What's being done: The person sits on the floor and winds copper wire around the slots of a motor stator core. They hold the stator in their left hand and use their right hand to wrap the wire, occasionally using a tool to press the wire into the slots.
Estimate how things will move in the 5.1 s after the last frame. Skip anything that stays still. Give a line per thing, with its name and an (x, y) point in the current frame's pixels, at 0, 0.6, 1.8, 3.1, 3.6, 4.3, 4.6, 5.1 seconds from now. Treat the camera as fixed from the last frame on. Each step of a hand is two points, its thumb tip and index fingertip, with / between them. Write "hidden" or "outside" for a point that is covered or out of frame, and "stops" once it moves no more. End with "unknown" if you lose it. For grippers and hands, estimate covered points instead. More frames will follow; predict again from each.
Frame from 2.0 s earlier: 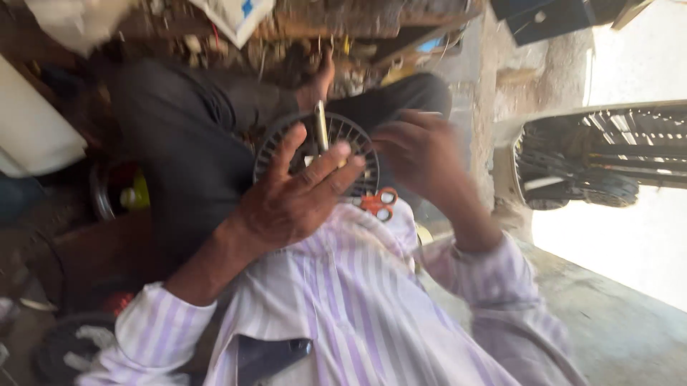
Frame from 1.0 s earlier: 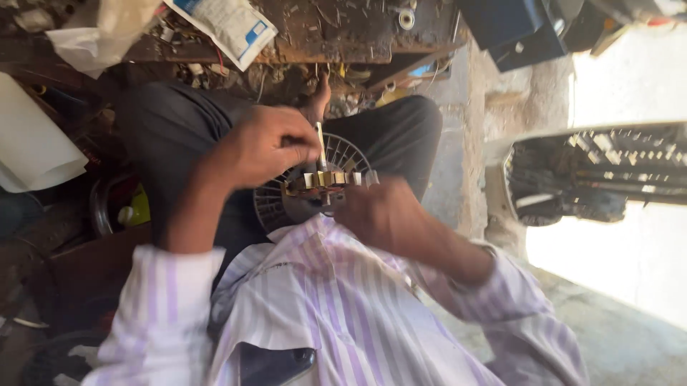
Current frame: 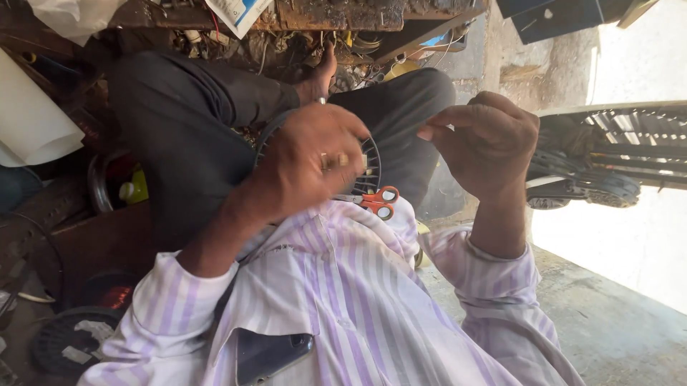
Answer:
thin copper wire: (406, 139) (423, 141) (340, 164) (348, 105) (338, 121) (350, 98) (376, 170) (336, 194)
left hand: (355, 163)/(347, 158) (341, 105)/(334, 96) (323, 174)/(323, 161) (349, 134)/(337, 126) (329, 151)/(327, 150) (345, 127)/(334, 116) (332, 178)/(340, 174) (336, 147)/(342, 136)
right hand: (417, 127)/(437, 119) (445, 132)/(459, 134) (361, 130)/(346, 99) (353, 123)/(354, 120) (353, 112)/(354, 103) (354, 126)/(356, 112) (370, 175)/(375, 165) (352, 197)/(360, 195)

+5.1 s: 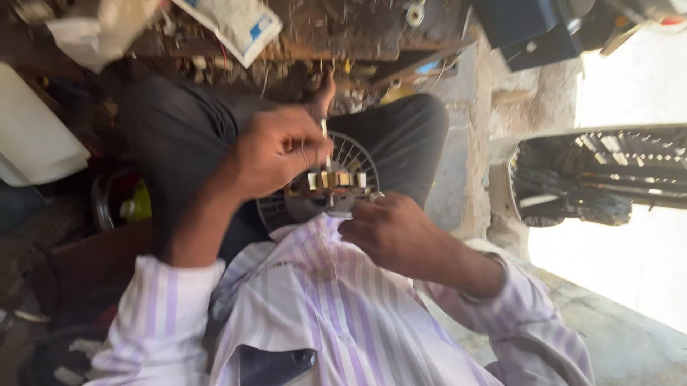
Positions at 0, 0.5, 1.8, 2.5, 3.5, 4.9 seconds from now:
motor stator core with metal shaft: (331, 180) (317, 185) (331, 180) (339, 180) (330, 182) (340, 178)
thin copper wire: (336, 212) (326, 190) (336, 209) (373, 200) (342, 142) (394, 147)
left hand: (337, 168)/(343, 157) (341, 158)/(337, 111) (340, 165)/(345, 156) (339, 179)/(352, 168) (350, 152)/(336, 141) (356, 177)/(353, 174)
right hand: (352, 215)/(359, 213) (349, 179)/(350, 177) (355, 208)/(360, 207) (372, 204)/(367, 200) (354, 147)/(358, 137) (410, 136)/(422, 133)

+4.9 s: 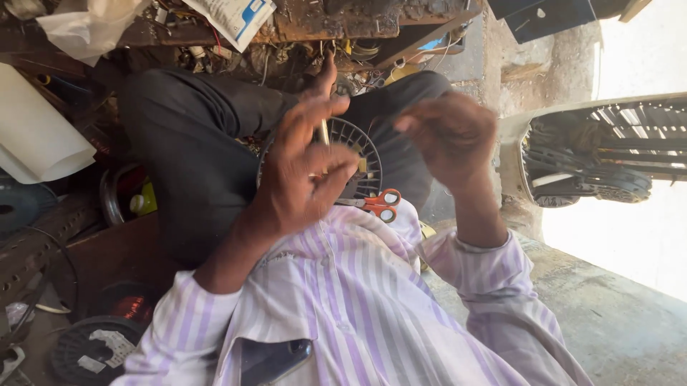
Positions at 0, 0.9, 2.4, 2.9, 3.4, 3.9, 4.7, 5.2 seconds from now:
motor stator core with metal shaft: (331, 166) (337, 166) (322, 169) (323, 169) (333, 164) (335, 164) (344, 161) (351, 156)
thin copper wire: (384, 132) (347, 102) (335, 190) (357, 238) (355, 125) (371, 101) (344, 99) hidden
left hand: (346, 165)/(344, 162) (334, 138)/(327, 131) (308, 110)/(296, 108) (318, 147)/(316, 138) (339, 191)/(338, 182) (361, 140)/(347, 128) (355, 179)/(359, 169) (357, 178)/(368, 170)
right hand: (400, 120)/(412, 116) (353, 62)/(367, 53) (351, 200)/(351, 189) (384, 269)/(382, 262) (368, 107)/(371, 102) (380, 80)/(392, 74) (350, 92)/(349, 89) (387, 148)/(396, 125)

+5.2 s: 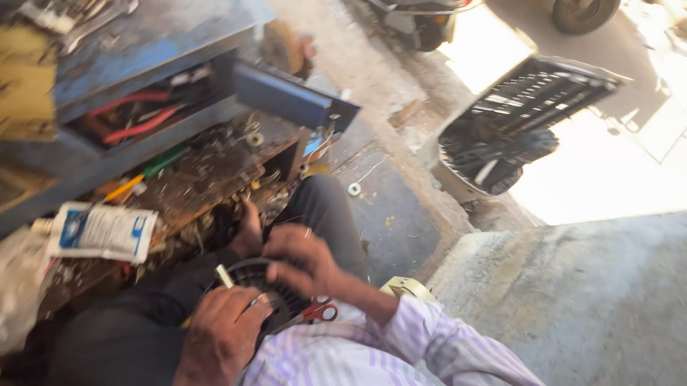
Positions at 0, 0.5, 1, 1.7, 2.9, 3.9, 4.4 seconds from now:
motor stator core with metal shaft: (245, 300) (241, 304) (235, 305) (238, 317) (232, 315) (227, 319) (225, 315)
thin copper wire: hidden hidden hidden (227, 285) (231, 264) (252, 279) (270, 298)
left hand: (261, 313)/(265, 302) (238, 321)/(230, 313) (234, 317)/(228, 308) (232, 288)/(222, 285) (221, 288)/(206, 268) (239, 335)/(231, 332) (230, 325)/(227, 314)
right hand: (268, 277)/(266, 256) (264, 309)/(264, 302) (257, 304)/(246, 290) (241, 291)/(234, 288) (247, 273)/(243, 269) (261, 275)/(257, 273) (273, 318)/(269, 310)

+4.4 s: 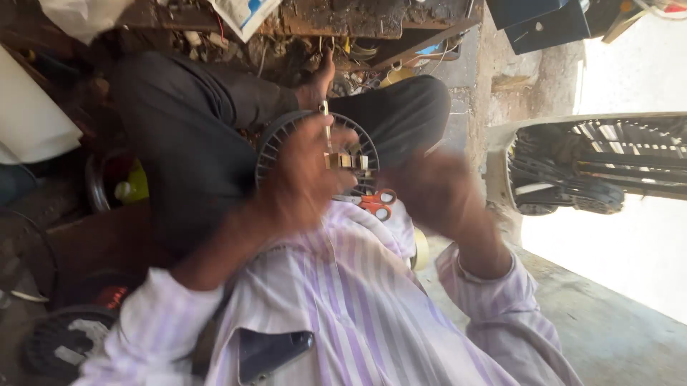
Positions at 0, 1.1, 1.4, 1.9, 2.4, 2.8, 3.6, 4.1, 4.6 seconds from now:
motor stator core with metal shaft: (335, 162) (331, 176) (339, 177) (337, 162) (333, 170) (331, 168) (332, 172) (335, 165) (338, 162)
thin copper wire: (374, 175) (341, 209) (343, 138) (356, 137) (377, 157) (332, 190) (376, 156) (385, 128) (351, 116)
left hand: (334, 174)/(337, 162) (341, 158)/(348, 147) (337, 163)/(334, 159) (331, 188)/(335, 179) (340, 193)/(341, 178) (346, 142)/(347, 129) (344, 194)/(350, 173) (346, 153)/(342, 143) (339, 186)/(333, 180)
right hand: (364, 194)/(366, 185) (362, 207)/(368, 206) (359, 132)/(359, 125) (363, 149)/(363, 142) (371, 179)/(365, 172) (352, 191)/(349, 179) (376, 169)/(376, 161) (402, 138)/(404, 130) (356, 105)/(367, 100)

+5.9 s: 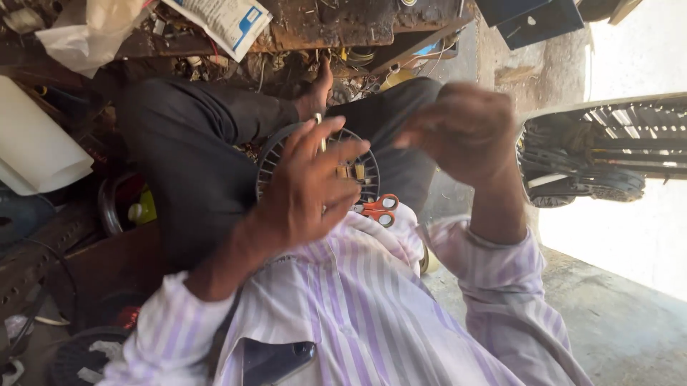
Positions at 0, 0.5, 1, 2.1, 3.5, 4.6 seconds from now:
motor stator core with metal shaft: (333, 172) (331, 174) (315, 175) (329, 171) (332, 164) (317, 177)
thin copper wire: (386, 149) (369, 143) (327, 175) (393, 128) (342, 126) (328, 180)
left hand: (347, 196)/(346, 188) (339, 198)/(337, 194) (343, 146)/(332, 132) (346, 197)/(339, 194) (336, 190)/(332, 186) (349, 147)/(340, 135)
right hand: (389, 133)/(408, 125) (380, 132)/(393, 126) (342, 176)/(348, 166) (408, 117)/(424, 111) (347, 121)/(347, 117) (349, 165)/(342, 158)

